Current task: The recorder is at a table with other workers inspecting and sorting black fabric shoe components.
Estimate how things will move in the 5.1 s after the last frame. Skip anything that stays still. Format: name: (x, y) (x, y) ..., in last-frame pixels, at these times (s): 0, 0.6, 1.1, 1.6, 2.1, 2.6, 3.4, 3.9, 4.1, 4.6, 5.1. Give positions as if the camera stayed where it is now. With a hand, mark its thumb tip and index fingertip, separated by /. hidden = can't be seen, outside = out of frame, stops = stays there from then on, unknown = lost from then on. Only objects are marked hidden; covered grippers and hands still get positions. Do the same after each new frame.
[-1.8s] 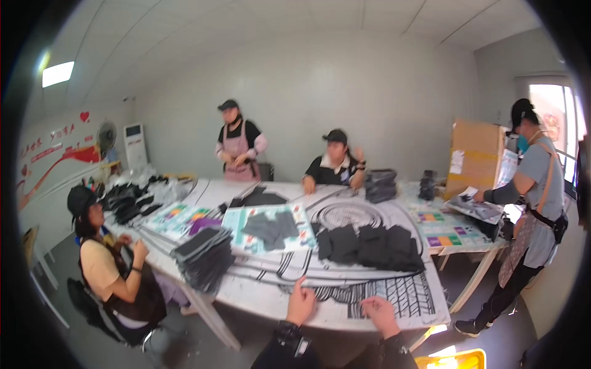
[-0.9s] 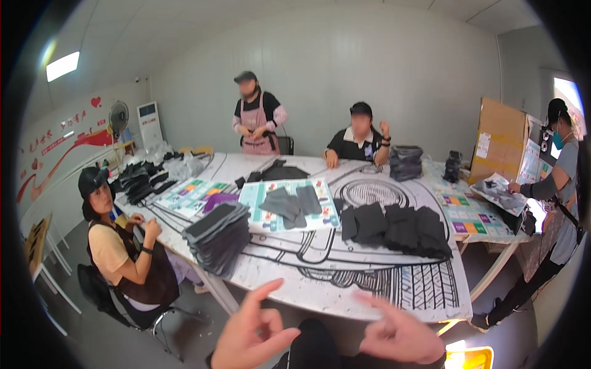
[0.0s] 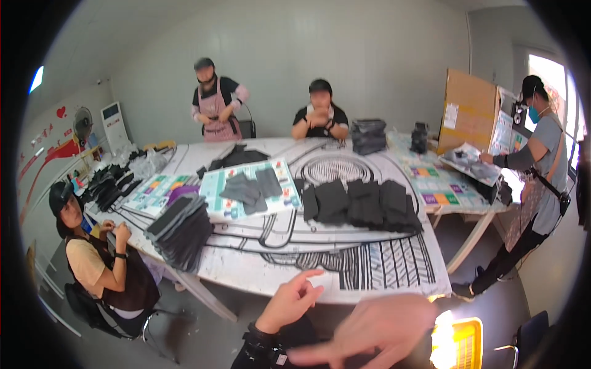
left hand: (320, 291)/(321, 273) (314, 262)/(315, 261) (313, 263)/(315, 263) (313, 262)/(316, 262) (314, 262)/(316, 263) (313, 263)/(316, 263) (331, 297)/(338, 281) (340, 300)/(351, 284) (332, 302)/(342, 287) (316, 283)/(314, 280) (282, 269)/(278, 269)
right hand: outside/(294, 353) (346, 273)/(344, 271) (345, 274)/(344, 272) (345, 275)/(344, 272) (346, 274)/(344, 272) (347, 275)/(344, 273) (271, 317)/(272, 283) (269, 299)/(273, 252) (335, 334)/(288, 318) (411, 336)/(406, 321) (390, 276)/(393, 277)

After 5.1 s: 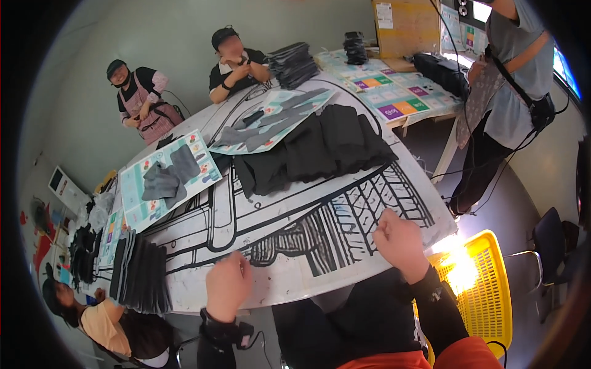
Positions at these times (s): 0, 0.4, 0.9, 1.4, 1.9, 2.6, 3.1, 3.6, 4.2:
gray rounded fabric strip: (256, 137) (256, 137) (256, 137) (261, 130) (260, 146) (254, 145) (192, 203) (193, 212) (293, 190)
gray fabric strip: hidden hidden (295, 103) (295, 103) (295, 103) (291, 117) (288, 119) (287, 122) (275, 128)
left hand: (246, 264)/(241, 265) (247, 154)/(242, 152) (254, 147)/(247, 149) (237, 142)/(235, 142) (236, 163)/(236, 163) (229, 163)/(230, 164) (180, 208)/(182, 192) (183, 223)/(185, 199) (271, 195)/(277, 164)
right hand: (379, 228)/(384, 228) (385, 236)/(391, 237) (383, 240)/(390, 239) (386, 235)/(391, 237) (370, 172)/(373, 171) (308, 107)/(315, 105) (308, 108)/(316, 104) (304, 105)/(310, 102) (361, 194)/(325, 219)

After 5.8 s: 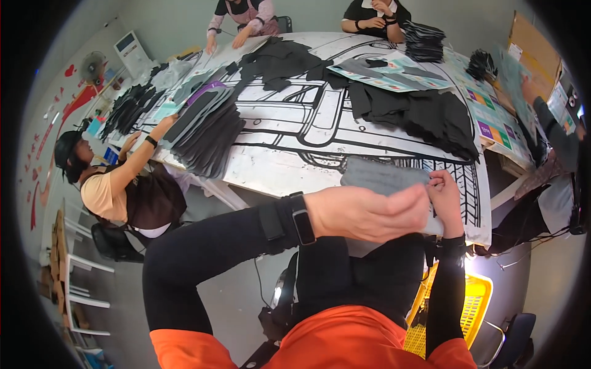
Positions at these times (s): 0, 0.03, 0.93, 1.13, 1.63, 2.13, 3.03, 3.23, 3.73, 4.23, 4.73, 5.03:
gray rounded fabric strip: (384, 177) (384, 176) (394, 176) (397, 178) (398, 188) (391, 182) (392, 182) (396, 182) (398, 184) (396, 183) stops
left hand: (391, 201)/(404, 193) (393, 203)/(407, 196) (400, 221)/(417, 207) (380, 223)/(394, 214) (332, 171)/(333, 159) (358, 36)/(338, 22) (339, 150)/(342, 147) (345, 154)/(353, 154) (349, 159)/(351, 158) (349, 162)/(346, 160) (345, 156)/(348, 156) (341, 151)/(349, 151)
right hand: (427, 187)/(431, 175) (427, 187)/(431, 174) (436, 176)/(432, 170) (431, 191)/(428, 180) (416, 174)/(415, 174) (428, 180)/(429, 178) (430, 182)/(432, 179) (430, 183)/(432, 180) (429, 184)/(430, 180) (429, 184)/(430, 181) (434, 182)/(436, 180) (436, 182)/(437, 181)

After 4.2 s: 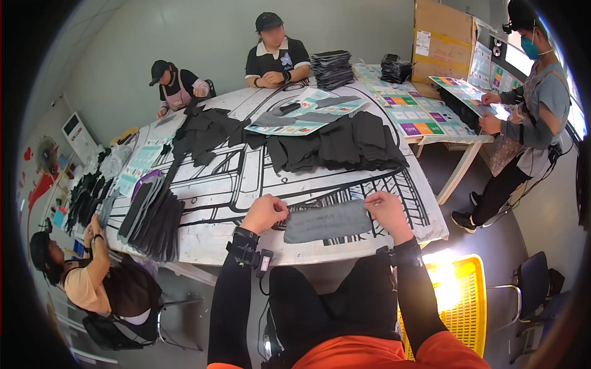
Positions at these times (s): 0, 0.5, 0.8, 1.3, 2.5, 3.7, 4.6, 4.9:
black rounded fabric strip: hidden hidden hidden hidden (342, 120) (312, 221) (303, 243) (306, 243)
left hand: (285, 213)/(283, 212) (280, 209)/(283, 208) (275, 206)/(282, 203) (244, 224)/(245, 216) (259, 219)/(261, 212) (286, 217)/(274, 210) (278, 239)/(272, 235) (277, 242)/(272, 238)
right hand: (368, 206)/(368, 202) (371, 202)/(373, 200) (373, 201)/(373, 201) (386, 165)/(388, 159) (347, 115)/(346, 114) (371, 225)/(387, 150) (469, 342)/(497, 310) (470, 235)/(451, 243)

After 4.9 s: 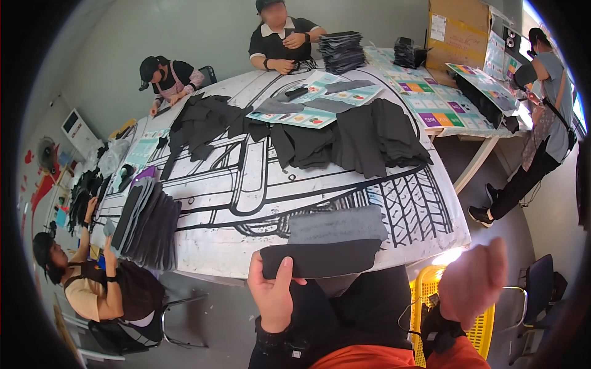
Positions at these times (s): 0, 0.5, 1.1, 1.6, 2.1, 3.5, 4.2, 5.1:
black rounded fabric strip: (319, 259) (331, 257) (335, 266) (335, 246) (337, 232) (336, 234) (336, 235) (340, 237)
left hand: (285, 258)/(279, 254) (289, 257)/(289, 252) (294, 277)/(284, 281) (290, 256)/(280, 264) (294, 243)/(288, 247) (298, 245)/(291, 248) (298, 246)/(291, 249) (303, 248)/(295, 249)
right hand: (512, 271)/(493, 282) (377, 261)/(379, 241) (382, 263)/(381, 247) (384, 242)/(383, 231) (379, 234)/(380, 222) (380, 237)/(379, 225) (380, 237)/(379, 226) (384, 240)/(384, 229)

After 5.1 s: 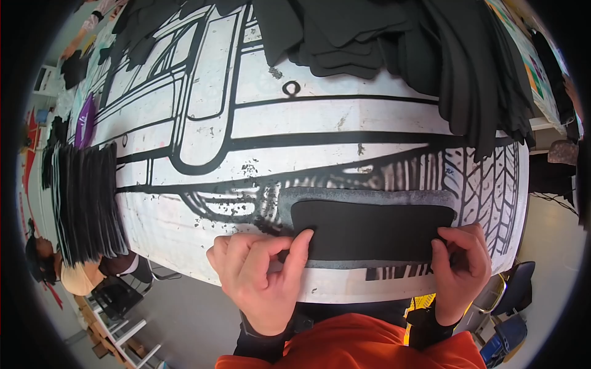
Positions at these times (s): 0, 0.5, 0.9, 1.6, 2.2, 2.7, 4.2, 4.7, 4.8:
black rounded fabric strip: (372, 231) (363, 232) (363, 231) (356, 230) (357, 227) (373, 225) hidden hidden hidden
right hand: (435, 244)/(444, 234) (431, 243)/(440, 232) (432, 242)/(439, 232) (424, 244)/(455, 225) (424, 241)/(452, 223) (409, 250)/(429, 226) unknown

